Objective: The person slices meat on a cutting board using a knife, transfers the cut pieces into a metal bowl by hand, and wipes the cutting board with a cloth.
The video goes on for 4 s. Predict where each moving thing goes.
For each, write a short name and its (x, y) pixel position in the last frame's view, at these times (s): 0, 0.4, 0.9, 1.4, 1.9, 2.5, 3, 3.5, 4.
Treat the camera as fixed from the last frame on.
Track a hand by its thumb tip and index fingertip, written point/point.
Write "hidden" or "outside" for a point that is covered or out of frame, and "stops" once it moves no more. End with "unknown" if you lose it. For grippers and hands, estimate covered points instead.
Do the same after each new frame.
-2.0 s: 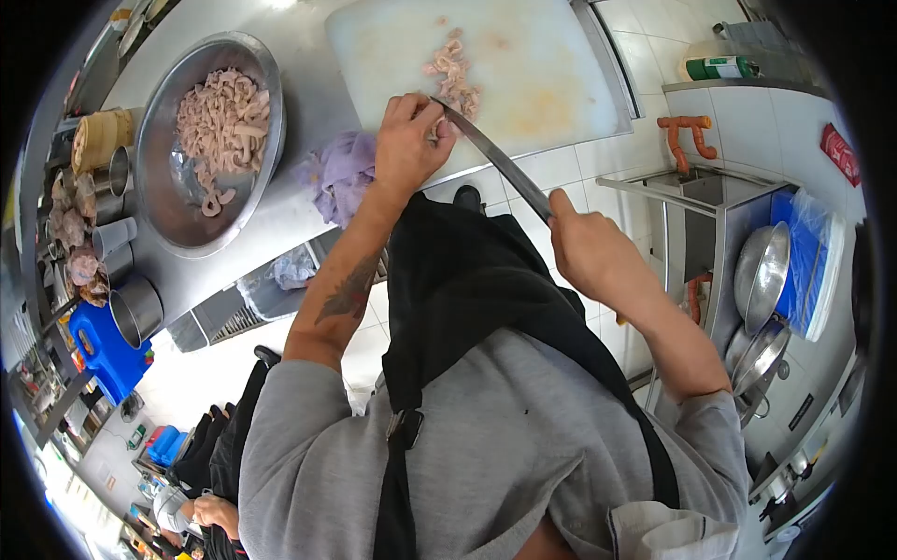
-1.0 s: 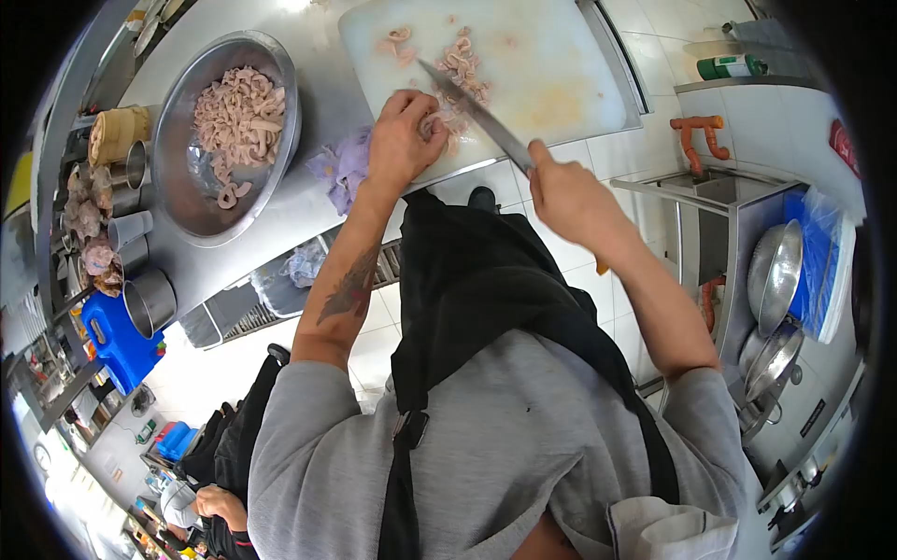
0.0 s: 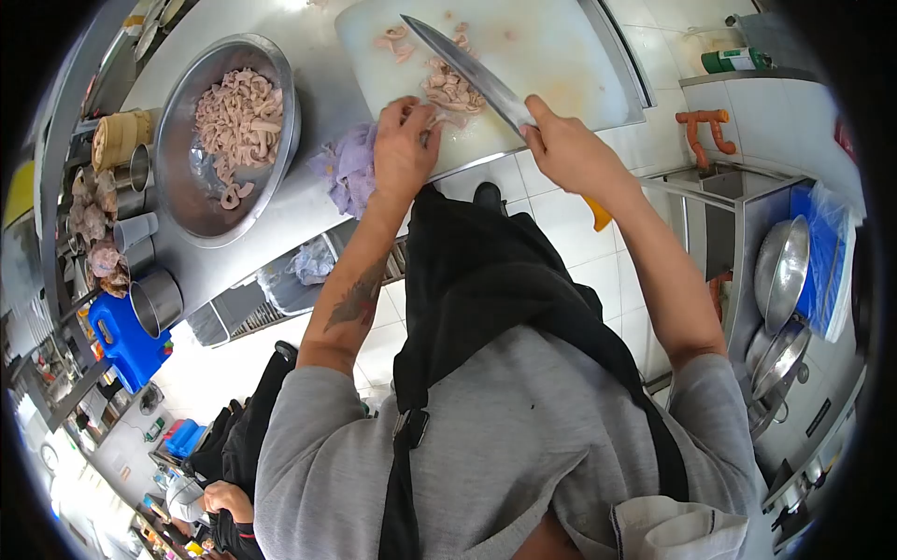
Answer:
large knife with yellow handle: (505, 104) (511, 166) (462, 130) (489, 173) (556, 120) (592, 156) (590, 157) (613, 158) (555, 128)
left hand: (438, 129)/(431, 108) (434, 136)/(429, 123) (432, 136)/(431, 126) (421, 143)/(418, 135) (381, 44)/(382, 32) (422, 50)/(422, 44) (402, 48)/(390, 39) (538, 102)/(535, 91) (528, 111)/(531, 100)
right hand: (524, 127)/(532, 116) (558, 206)/(551, 186) (499, 149)/(491, 129) (529, 207)/(521, 185) (570, 141)/(574, 135) (600, 190)/(606, 193) (598, 188)/(602, 187) (624, 190)/(631, 185) (566, 151)/(573, 146)

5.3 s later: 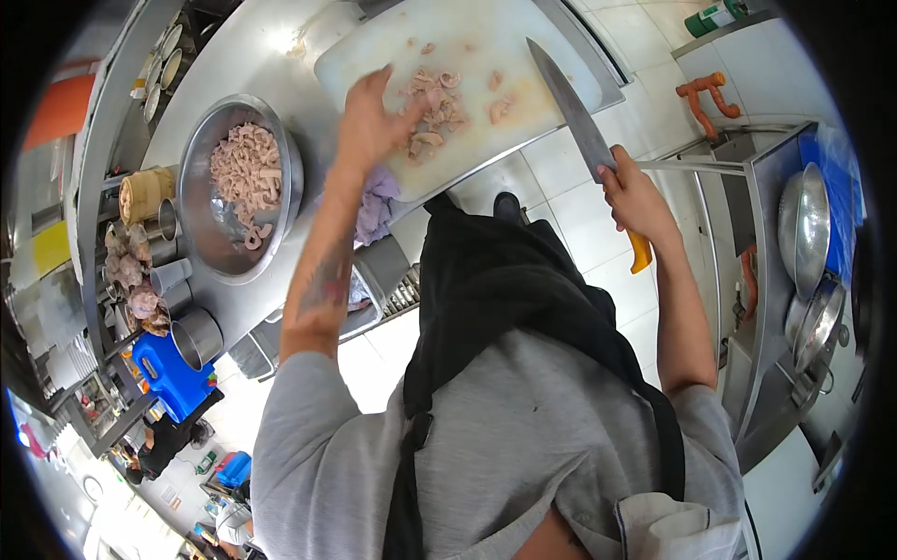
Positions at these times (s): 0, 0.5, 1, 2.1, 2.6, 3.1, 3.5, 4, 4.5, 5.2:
large knife with yellow handle: (591, 144) (568, 98) (603, 126) (504, 113) (543, 146) (424, 157) (338, 168) (568, 99) (597, 113) (588, 123)
small pile of sliced meat: (435, 112) (432, 123) (421, 100) (439, 107) (456, 117) (398, 88) (226, 160) hidden hidden hidden
bunch of pale meat strips: hidden hidden hidden hidden hidden hidden hidden (234, 187) (163, 131) (495, 66)
left hand: (430, 102)/(387, 69) (433, 72)/(441, 64) (530, 86)/(530, 73) (439, 114)/(411, 85) (469, 144)/(448, 92) (413, 80)/(403, 65) (212, 149)/(205, 151) (253, 188)/(246, 173) (136, 134)/(132, 123) (490, 86)/(464, 21)
right hand: (601, 169)/(607, 170) (581, 119)/(589, 105) (618, 157)/(624, 150) (534, 149)/(531, 118) (554, 173)/(549, 177) (422, 180)/(432, 182) (359, 193)/(365, 187) (574, 133)/(573, 143) (598, 142)/(596, 155) (595, 152)/(605, 160)

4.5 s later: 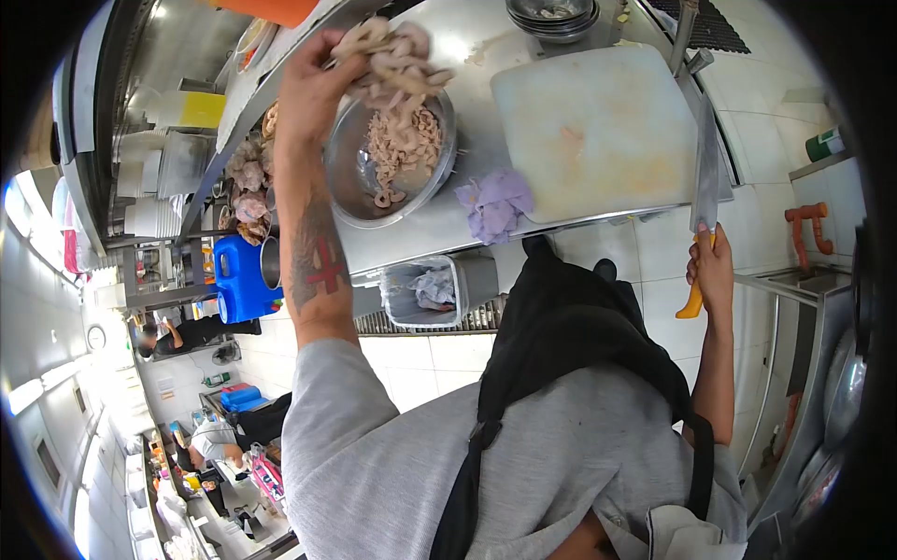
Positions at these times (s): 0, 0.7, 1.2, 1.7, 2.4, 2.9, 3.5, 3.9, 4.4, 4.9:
large knife with yellow handle: (706, 199) (697, 205) (675, 175) (636, 108) (625, 143) (676, 212) (629, 185) (592, 134) (652, 149) (648, 225)
bunch of pale meat strips: (394, 64) (639, 133) (635, 128) (621, 124) (627, 120) (603, 125) (605, 120) (611, 108) (589, 126) (600, 124)
left hand: (362, 55)/(359, 45) (630, 149)/(624, 88) (628, 134)/(628, 122) (614, 155)/(614, 136) (616, 161)/(616, 144) (573, 164)/(569, 129) (587, 139)/(582, 116) (582, 148)/(582, 139) (523, 137)/(513, 141) (592, 104)/(588, 83)
right hand: (701, 223)/(696, 235) (696, 231)/(703, 241) (692, 207)/(700, 206) (647, 124)/(655, 128) (639, 170)/(640, 161) (681, 236)/(686, 246) (638, 215)/(648, 213) (603, 156)/(605, 138) (655, 173)/(665, 169) (657, 249)/(661, 262)

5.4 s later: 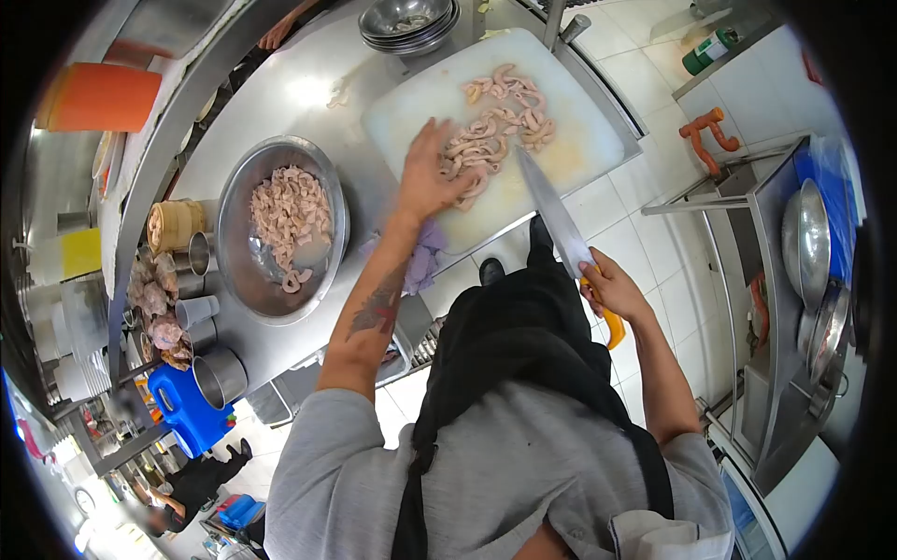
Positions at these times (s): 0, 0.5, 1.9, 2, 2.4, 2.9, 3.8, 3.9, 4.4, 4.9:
large knife with yellow handle: (570, 245) (493, 223) (612, 159) (613, 150) (617, 120) (597, 146) (591, 135) (596, 151) (537, 119) (588, 152)
bunch of pale meat strips: (498, 129) (515, 106) (515, 106) (515, 106) (518, 105) (520, 122) (525, 131) (527, 134) (529, 137) (528, 141)
left hand: (468, 157)/(451, 131) (470, 147)/(461, 130) (403, 146)/(400, 137) (318, 170)/(315, 165) (497, 72)/(471, 65) (545, 128)/(513, 92) (539, 129)/(534, 116) (537, 127)/(532, 118) (533, 132)/(531, 124) (533, 136)/(529, 126)
right hand: (580, 263)/(578, 269) (501, 246)/(494, 235) (623, 184)/(620, 169) (625, 176)/(622, 159) (628, 139)/(630, 126) (615, 170)/(619, 169) (616, 153)/(620, 148) (621, 171)/(625, 165) (566, 139)/(562, 131) (615, 177)/(621, 174)

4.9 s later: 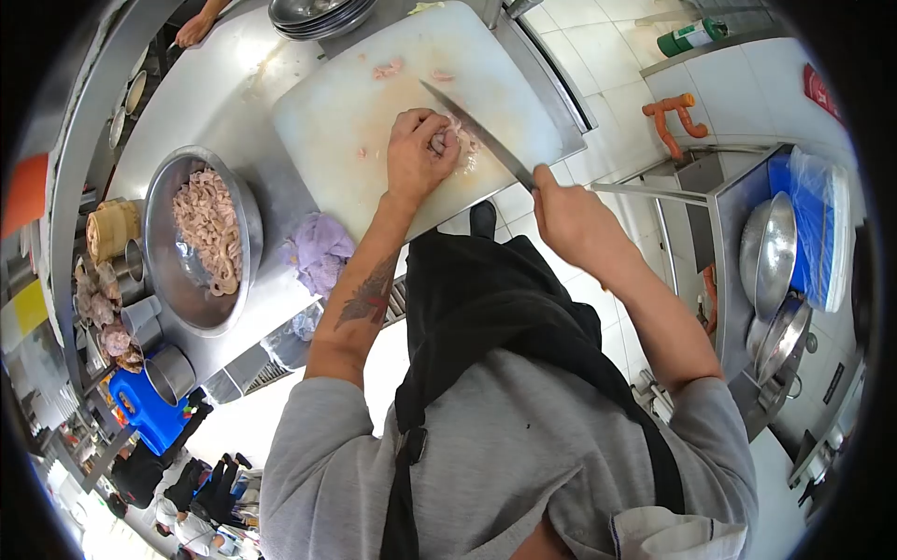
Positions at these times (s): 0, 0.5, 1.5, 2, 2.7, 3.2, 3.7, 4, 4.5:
large knife with yellow handle: (510, 162) (446, 117) (515, 180) (444, 114) (483, 187) (446, 189) (430, 213) (393, 194) (401, 193)
bunch of pale meat strips: (448, 137) (449, 129) (446, 127) (427, 134) (434, 130) stops
left hand: (450, 135)/(447, 124) (449, 136)/(447, 127) (442, 140)/(437, 129) (417, 153)/(405, 144) (351, 147)/(342, 131) (360, 190)/(348, 165) (364, 196)/(359, 185) (363, 197)/(359, 188) (363, 207)/(355, 195)
right hand: (539, 194)/(548, 189) (479, 153)/(478, 141) (557, 217)/(552, 200) (466, 128)/(469, 120) (509, 206)/(514, 199) (473, 209)/(484, 200) (478, 242)/(476, 223) (431, 214)/(421, 195) (438, 216)/(432, 195)

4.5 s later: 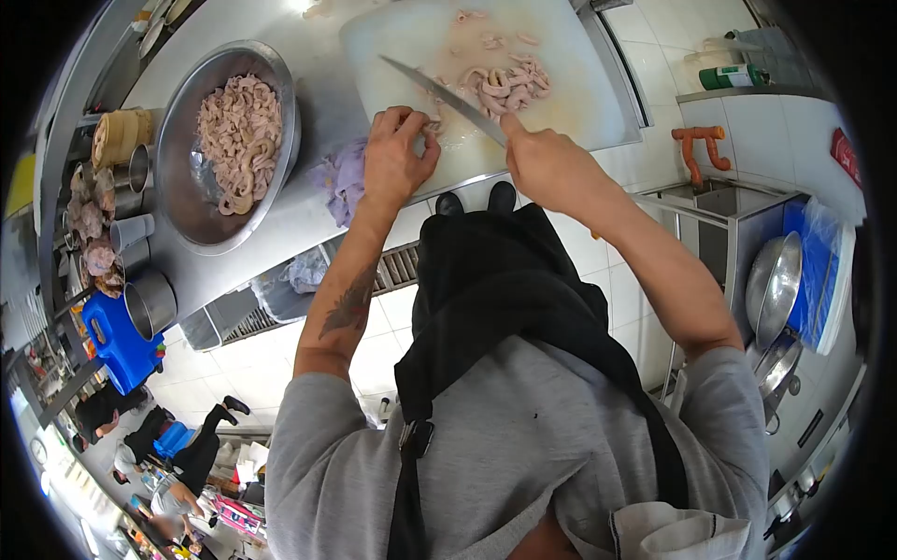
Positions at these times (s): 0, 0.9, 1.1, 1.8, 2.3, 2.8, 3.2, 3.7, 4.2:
large knife with yellow handle: (485, 125) (493, 94) (543, 111) (498, 182) (593, 142) (546, 189) (534, 206) (578, 161) (596, 171)
left hand: (429, 135)/(425, 120) (389, 101)/(391, 93) (410, 77)/(417, 71) (413, 156)/(410, 145) (486, 96)/(477, 85) (466, 156)/(456, 143) (455, 151)/(452, 146) (484, 105)/(490, 96) (475, 71)/(469, 60)
right hand: (520, 155)/(515, 135) (503, 113)/(508, 101) (553, 131)/(556, 127) (543, 213)/(530, 189) (601, 169)/(603, 161) (566, 218)/(574, 214) (567, 246)/(570, 233) (595, 190)/(599, 176) (608, 200)/(611, 200)

